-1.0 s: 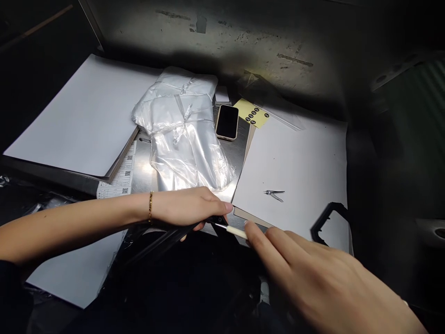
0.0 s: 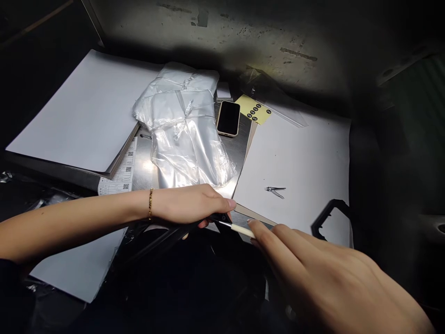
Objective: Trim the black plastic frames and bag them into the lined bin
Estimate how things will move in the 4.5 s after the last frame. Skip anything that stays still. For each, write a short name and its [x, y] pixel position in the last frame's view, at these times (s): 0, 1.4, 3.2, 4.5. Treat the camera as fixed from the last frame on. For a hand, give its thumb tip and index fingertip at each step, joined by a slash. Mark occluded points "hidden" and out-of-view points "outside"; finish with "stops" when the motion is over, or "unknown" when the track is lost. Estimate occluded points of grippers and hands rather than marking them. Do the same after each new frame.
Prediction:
white-handled trimming knife: [243, 231] [242, 233] hidden [263, 206]
left hand: [240, 200]/[231, 229] [240, 200]/[231, 228] [231, 199]/[223, 229] [230, 203]/[214, 226]

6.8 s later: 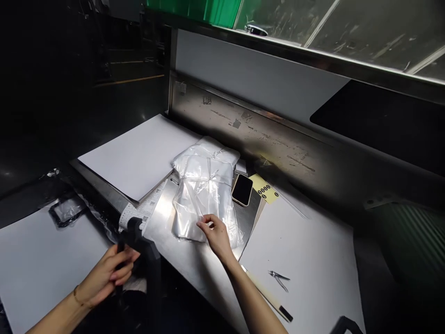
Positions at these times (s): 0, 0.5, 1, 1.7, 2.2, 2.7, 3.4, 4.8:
black plastic frame: [141, 274] [201, 318] outside hidden outside outside outside outside
clear plastic bag: [198, 206] [193, 280] [179, 305] outside outside [61, 326] outside outside
left hand: [140, 245]/[132, 256] [186, 261]/[182, 262] [145, 306]/[138, 311] outside [45, 329]/[41, 330] [17, 319]/[17, 317] [57, 323]/[67, 322] outside
right hand: [198, 220]/[199, 221] [192, 261]/[195, 264] [203, 278]/[201, 276] [70, 333]/[85, 308] outside/[58, 329] [122, 288]/[116, 303] outside [123, 331]/outside

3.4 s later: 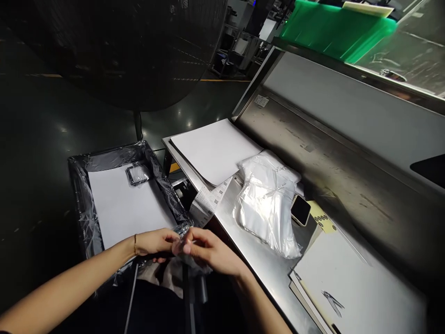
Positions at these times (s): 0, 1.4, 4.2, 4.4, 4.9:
black plastic frame: [163, 292] [177, 309] hidden hidden [120, 183]
clear plastic bag: [191, 252] [196, 287] hidden hidden hidden
left hand: [182, 247]/[182, 250] [180, 261]/[177, 282] unknown
right hand: [185, 249]/[193, 250] [232, 273]/[229, 279] outside outside outside

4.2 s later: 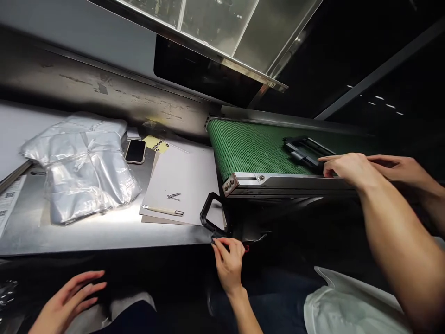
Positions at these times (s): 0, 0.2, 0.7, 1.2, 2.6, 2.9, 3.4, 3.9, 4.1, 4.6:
black plastic frame: [215, 216] [179, 246] [151, 267] [109, 278] hidden outside outside [58, 322] outside outside
clear plastic bag: hidden hidden hidden hidden [66, 185] [41, 225] [89, 282] [145, 264] [166, 265] [135, 327]
right hand: [215, 246]/[214, 240] [188, 287]/[177, 286] outside/[169, 317] [156, 270]/[165, 241] [57, 201]/[63, 202] outside/[4, 263] [135, 254]/[133, 274] [156, 243]/[148, 250] [130, 285]/[129, 286] outside

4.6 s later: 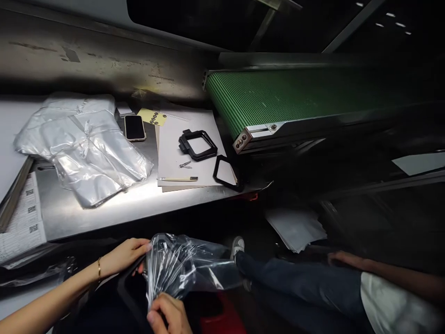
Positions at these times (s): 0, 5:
black plastic frame: [139, 292] outside
clear plastic bag: [186, 266] outside
black plastic frame: [227, 173] [135, 239]
left hand: [154, 245]/[149, 257] [73, 258]/[87, 229]

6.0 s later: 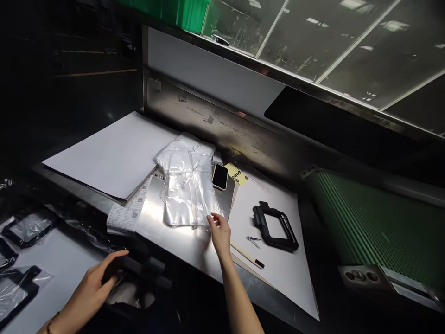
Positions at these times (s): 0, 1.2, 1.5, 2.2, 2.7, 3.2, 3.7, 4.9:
black plastic frame: [139, 269] [171, 236] [151, 211] [134, 256] [133, 316] [133, 316] outside [121, 323]
clear plastic bag: [191, 199] [177, 215] [176, 213] [159, 260] [170, 264] [207, 282] [174, 281] [118, 313]
left hand: [122, 270]/[128, 255] [160, 221]/[160, 229] [144, 208]/[145, 210] [130, 245]/[125, 246] [137, 269]/[145, 244] [155, 290]/[162, 238] [156, 280]/[156, 285] [103, 272]/[121, 310]

